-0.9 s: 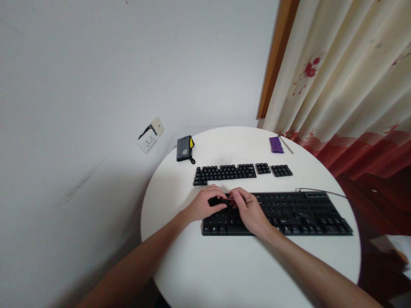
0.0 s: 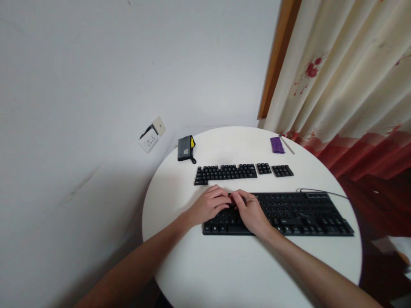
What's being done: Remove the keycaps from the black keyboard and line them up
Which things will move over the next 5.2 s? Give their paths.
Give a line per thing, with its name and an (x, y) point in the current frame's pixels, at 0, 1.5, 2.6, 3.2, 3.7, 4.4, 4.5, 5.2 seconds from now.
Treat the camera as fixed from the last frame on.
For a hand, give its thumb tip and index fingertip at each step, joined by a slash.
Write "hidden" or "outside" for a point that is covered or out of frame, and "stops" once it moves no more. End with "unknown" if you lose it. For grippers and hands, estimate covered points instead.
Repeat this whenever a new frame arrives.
wire keycap puller: (238, 199) (237, 199) (236, 200) (239, 197) (241, 197) (240, 210) (240, 211) (237, 214)
black keycap: (230, 200) (214, 182) (209, 182) stops
left hand: (229, 205)/(232, 204) (215, 185)/(216, 182) (209, 184)/(211, 172) (208, 184)/(208, 171) (204, 184)/(204, 170) (225, 202)/(227, 204) (227, 206)/(227, 210) (226, 207)/(229, 210)
right hand: (234, 192)/(231, 203) (238, 189)/(233, 199) (237, 190)/(232, 201) (242, 185)/(236, 197) (246, 184)/(236, 197) (234, 199)/(240, 211) (232, 201)/(240, 213) (230, 211)/(231, 219)

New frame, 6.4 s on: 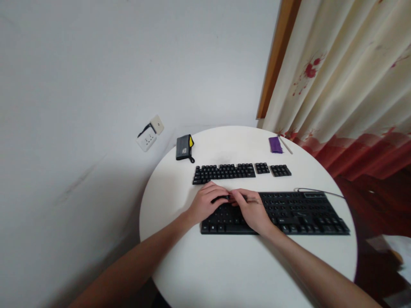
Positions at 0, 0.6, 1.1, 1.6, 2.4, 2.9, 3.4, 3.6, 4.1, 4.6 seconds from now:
wire keycap puller: (238, 198) (237, 199) (238, 197) (237, 197) (237, 196) (240, 210) (241, 208) (235, 216) (245, 203) (240, 197)
black keycap: (229, 197) (227, 198) (213, 181) stops
black keycap: hidden hidden hidden hidden hidden hidden hidden hidden (235, 213) (231, 196)
left hand: (227, 200)/(229, 196) (228, 200)/(230, 196) (213, 182)/(216, 177) (213, 185)/(214, 184) (213, 183)/(215, 175) (215, 184)/(219, 182) (227, 205)/(229, 210) (228, 206)/(230, 209) (229, 206)/(232, 209) (229, 200)/(230, 196)
right hand: (232, 191)/(227, 197) (234, 191)/(230, 199) (237, 186)/(232, 197) (237, 187)/(231, 198) (237, 186)/(232, 197) (234, 195)/(240, 208) (230, 202)/(239, 215) (229, 213)/(234, 222) (235, 202)/(241, 209) (235, 191)/(234, 200)

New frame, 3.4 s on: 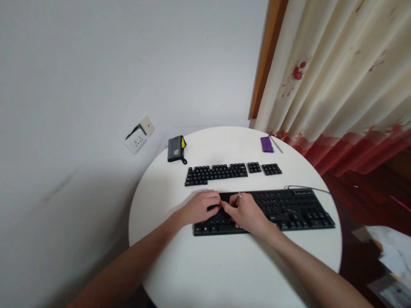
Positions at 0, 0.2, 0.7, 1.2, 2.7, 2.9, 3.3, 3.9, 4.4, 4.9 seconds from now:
wire keycap puller: (234, 208) (227, 216) (237, 203) (232, 198) (237, 191) (236, 190) (236, 190) (242, 192) (244, 193) (235, 214)
black keyboard: (264, 211) (264, 211) (264, 211) (264, 211) (264, 211) (264, 211) (264, 211) (264, 211) (262, 213) (253, 212)
black keycap: hidden hidden (227, 213) (223, 197) (211, 185) (211, 185) (209, 181) stops
left hand: (220, 206)/(222, 210) (220, 206)/(223, 210) (222, 207)/(225, 209) (222, 201)/(222, 197) (211, 187)/(214, 184) (212, 188)/(214, 180) (210, 184)/(212, 172) (218, 189)/(222, 185) (226, 238)/(238, 197) (217, 235)/(230, 196)
right hand: (223, 203)/(232, 215) (221, 213)/(226, 223) (227, 202)/(234, 209) (227, 191)/(227, 200) (234, 183)/(229, 192) (234, 184)/(229, 192) (234, 183)/(229, 193) (242, 177)/(236, 192) (244, 184)/(244, 190) (232, 210)/(230, 217)

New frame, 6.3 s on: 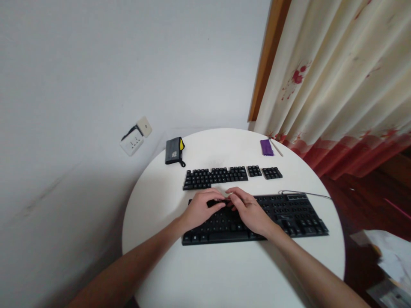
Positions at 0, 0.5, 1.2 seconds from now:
black keycap: (226, 200) (229, 203) (214, 185)
left hand: (224, 204)/(226, 202) (227, 206)/(231, 201) (216, 187)/(217, 186)
right hand: (232, 196)/(225, 197) (233, 190)/(227, 197) (239, 185)/(232, 193)

